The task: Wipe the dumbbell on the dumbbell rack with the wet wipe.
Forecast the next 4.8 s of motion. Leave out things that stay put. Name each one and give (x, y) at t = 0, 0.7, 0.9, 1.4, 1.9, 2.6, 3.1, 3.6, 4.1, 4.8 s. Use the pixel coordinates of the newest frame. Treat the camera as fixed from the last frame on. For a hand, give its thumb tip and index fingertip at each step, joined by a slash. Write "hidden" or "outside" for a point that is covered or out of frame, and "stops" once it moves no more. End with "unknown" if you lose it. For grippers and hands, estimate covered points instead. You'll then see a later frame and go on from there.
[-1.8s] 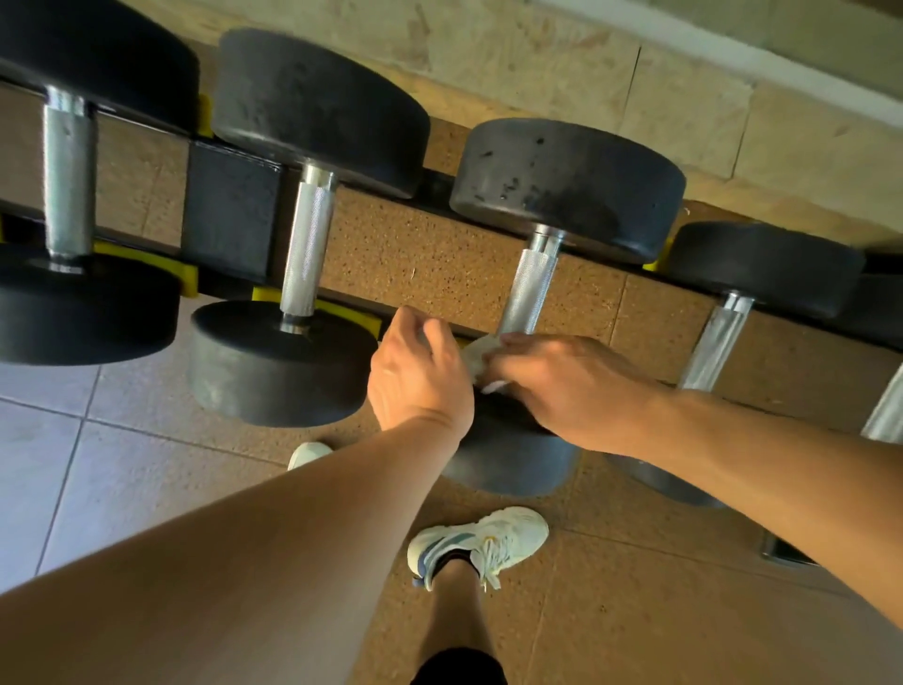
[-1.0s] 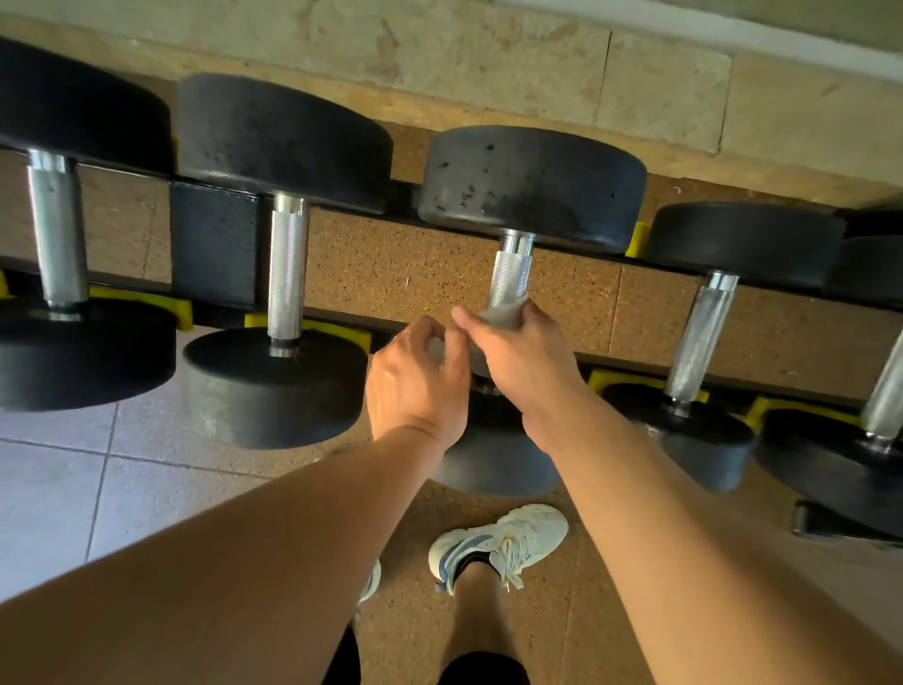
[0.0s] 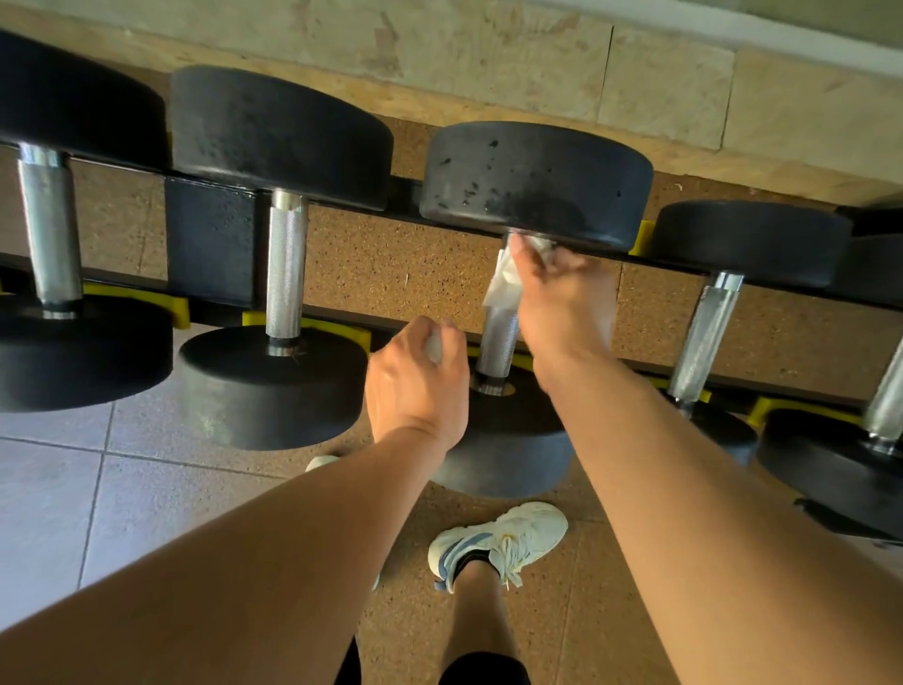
white wet wipe: (511, 274) (534, 281) (518, 361) (472, 366) (291, 224) (321, 226) (297, 210) (262, 227) (216, 228) (174, 254)
crumpled white wet wipe: (435, 345) (433, 345) (432, 348) (375, 374) (300, 409) (196, 307) (194, 307) (192, 309) (181, 311) (171, 339)
left hand: (439, 319)/(445, 359) (442, 319)/(446, 362) (440, 319)/(444, 362) (425, 319)/(442, 358) (313, 364)/(316, 419) (188, 285)/(205, 307) (194, 288)/(204, 308) (191, 287)/(204, 307) (176, 287)/(193, 304) (141, 247)/(174, 313)
right hand: (512, 239)/(515, 262) (523, 275)/(523, 289) (517, 372)/(522, 371) (469, 353)/(474, 364) (313, 257)/(294, 211) (328, 233)/(320, 227) (274, 198)/(311, 206) (276, 225)/(255, 199) (247, 266)/(231, 258) (183, 286)/(174, 245)

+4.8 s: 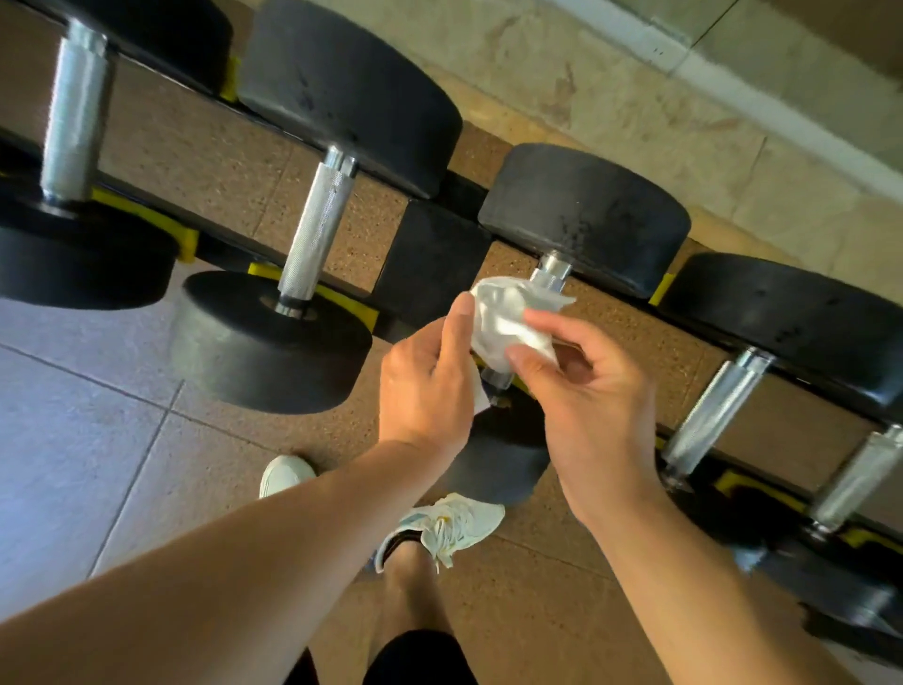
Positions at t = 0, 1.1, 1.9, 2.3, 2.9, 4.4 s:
white wet wipe: (511, 319) (491, 386) (488, 388) (495, 352) (519, 378) (619, 377)
crumpled white wet wipe: (478, 395) (420, 449) hidden hidden hidden hidden
left hand: (469, 299)/(484, 370) (492, 355)/(499, 421) (411, 322)/(427, 340) (398, 328)/(418, 346) (403, 328)/(424, 349) (404, 332)/(427, 347)
right hand: (514, 352)/(523, 314) (474, 387)/(472, 350) (488, 395)/(481, 401) (500, 390)/(453, 378) (513, 386)/(508, 386) (650, 364)/(628, 346)

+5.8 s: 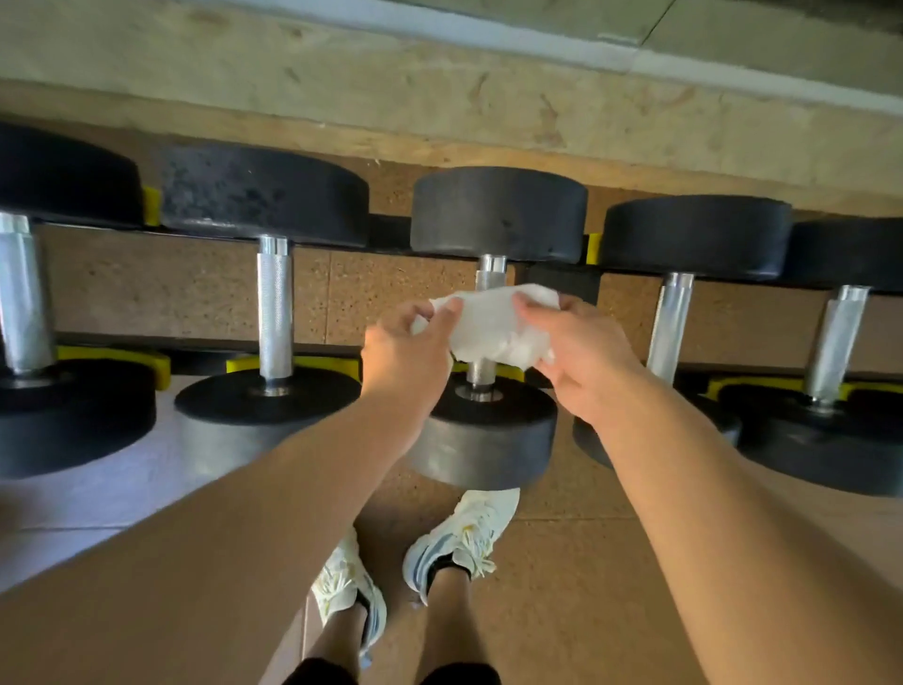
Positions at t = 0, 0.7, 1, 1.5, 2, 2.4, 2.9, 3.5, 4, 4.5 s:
white wet wipe: (495, 326) (487, 290) (493, 286) (466, 350) (490, 370) (473, 373) (501, 376) (509, 289) (505, 293) (471, 295)
crumpled white wet wipe: (419, 325) (416, 361) (415, 361) hidden hidden hidden hidden hidden hidden hidden
left hand: (450, 288)/(448, 304) (423, 342)/(421, 344) (418, 338)/(417, 345) (397, 340)/(408, 347) (385, 362)/(397, 352) (386, 361)/(401, 355) (390, 360)/(401, 355) (393, 356)/(405, 352) stops
right hand: (512, 296)/(531, 292) (514, 269)/(497, 289) (508, 289)/(489, 267) (486, 344)/(454, 332) (495, 359)/(474, 356) (497, 391)/(457, 389) (501, 389)/(499, 385) (516, 313)/(507, 288) (503, 315)/(505, 289) (505, 323)/(470, 311)

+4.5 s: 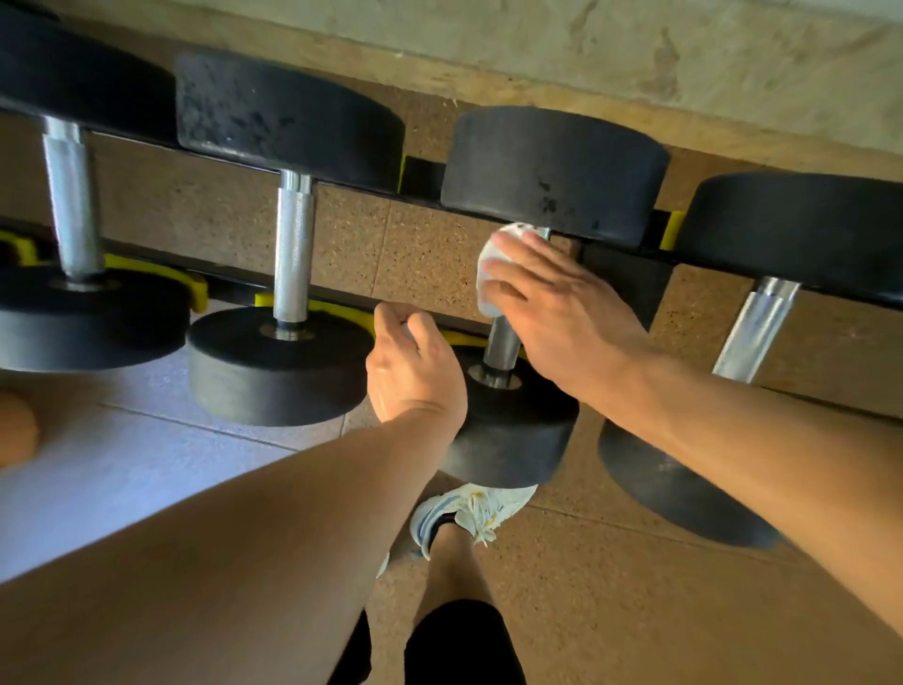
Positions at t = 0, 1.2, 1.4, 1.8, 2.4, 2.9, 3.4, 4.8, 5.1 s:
white wet wipe: (498, 266) (244, 235) (240, 203) (226, 293) (203, 185) (354, 256) (300, 316) (253, 205) (251, 321)
crumpled white wet wipe: hidden (110, 331) (88, 286) (189, 286) hidden hidden hidden hidden hidden
left hand: (399, 317)/(417, 315) (135, 291)/(150, 310) (106, 254)/(120, 260) (176, 259)/(194, 269) (168, 269)/(201, 275) (173, 274)/(200, 285) (172, 271)/(196, 286) (170, 270)/(206, 277) (174, 270)/(205, 280)
right hand: (529, 304)/(496, 283) (254, 258)/(250, 209) (295, 252)/(240, 205) (227, 286)/(218, 296) (228, 200)/(209, 181) (358, 220)/(385, 213) (302, 323)/(307, 332) (273, 222)/(262, 212) (257, 336)/(231, 334)

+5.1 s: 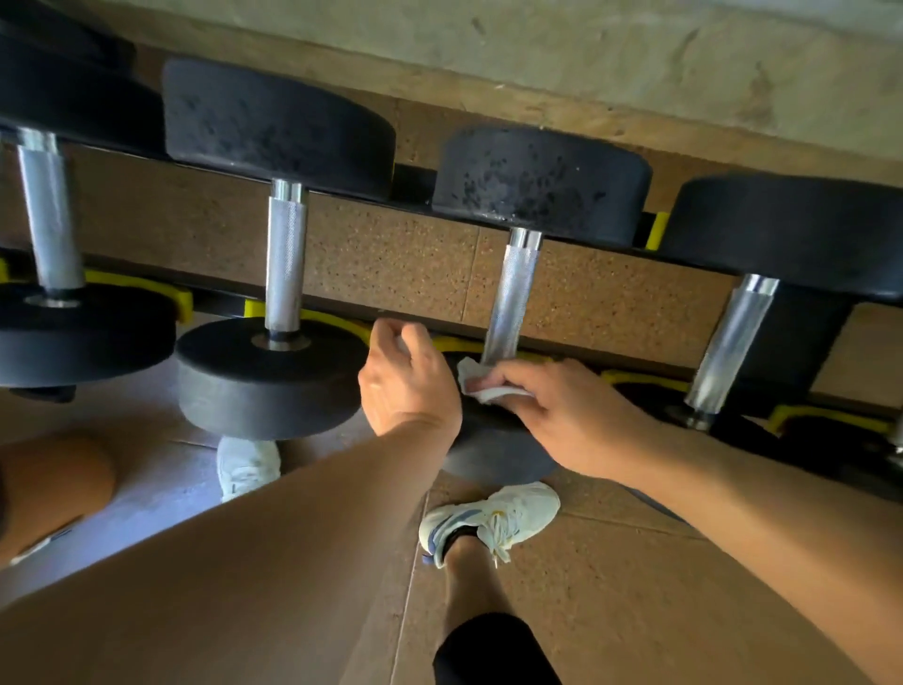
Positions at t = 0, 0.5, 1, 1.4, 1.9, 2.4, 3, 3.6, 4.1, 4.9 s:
white wet wipe: (487, 383) (506, 376) (234, 214) (201, 197) (334, 333) (250, 292) (271, 211) (264, 237) (216, 233) (300, 332)
crumpled white wet wipe: hidden (226, 399) (171, 298) (183, 301) stops
left hand: (393, 331)/(413, 338) (260, 367)/(264, 388) (172, 276)/(186, 281) (170, 279)/(193, 282) (169, 283)/(193, 284) (171, 288)/(194, 286) (172, 288)/(196, 289) (173, 291)/(197, 292) (172, 288)/(196, 289) (178, 295)/(201, 298)
right hand: (497, 398)/(466, 396) (506, 363)/(505, 388) (278, 260)/(230, 221) (242, 222)/(201, 189) (344, 288)/(331, 288) (282, 255)/(258, 261) (261, 186)/(280, 201) (278, 251)/(256, 218) (239, 262)/(206, 246) (311, 327)/(293, 336)

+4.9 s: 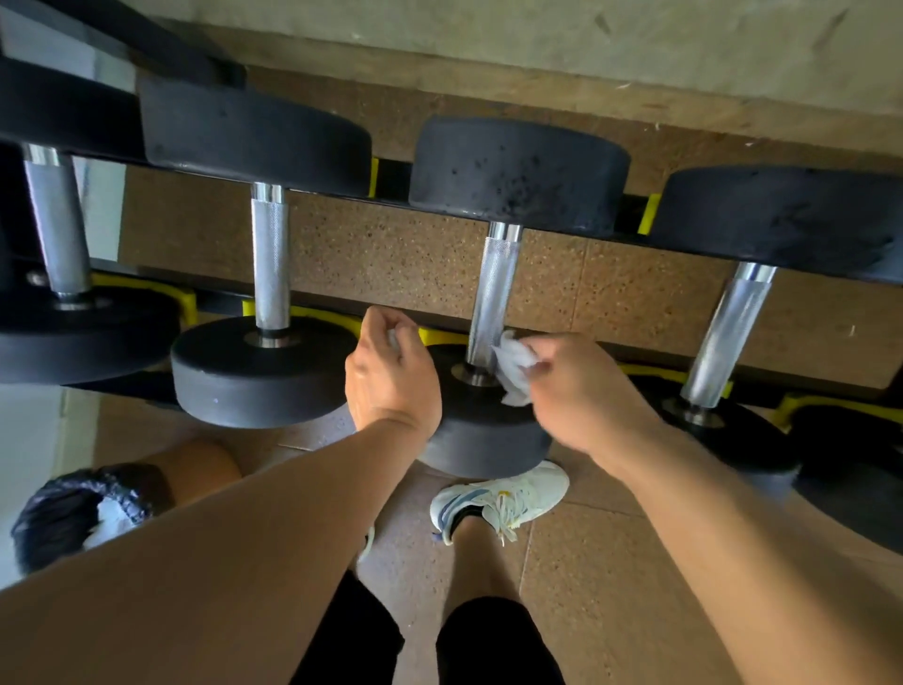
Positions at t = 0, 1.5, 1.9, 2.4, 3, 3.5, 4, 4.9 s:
white wet wipe: (515, 367) (270, 211) (261, 243) (195, 222) (262, 232) (274, 215) (280, 214) (297, 240)
crumpled white wet wipe: (394, 342) (195, 290) (189, 290) (149, 295) (157, 295) (164, 292) (169, 293) (173, 296)
left hand: (393, 332)/(411, 334) (197, 274)/(200, 277) (190, 273)/(198, 273) (130, 277)/(163, 277) (144, 289)/(167, 279) (147, 282)/(175, 278) (162, 281)/(189, 281) (163, 282)/(193, 283)
right hand: (527, 362)/(508, 371) (249, 208)/(250, 220) (282, 296)/(248, 254) (239, 240)/(182, 206) (269, 291)/(251, 282) (267, 233)/(259, 232) (267, 223)/(282, 193) (306, 243)/(300, 210)

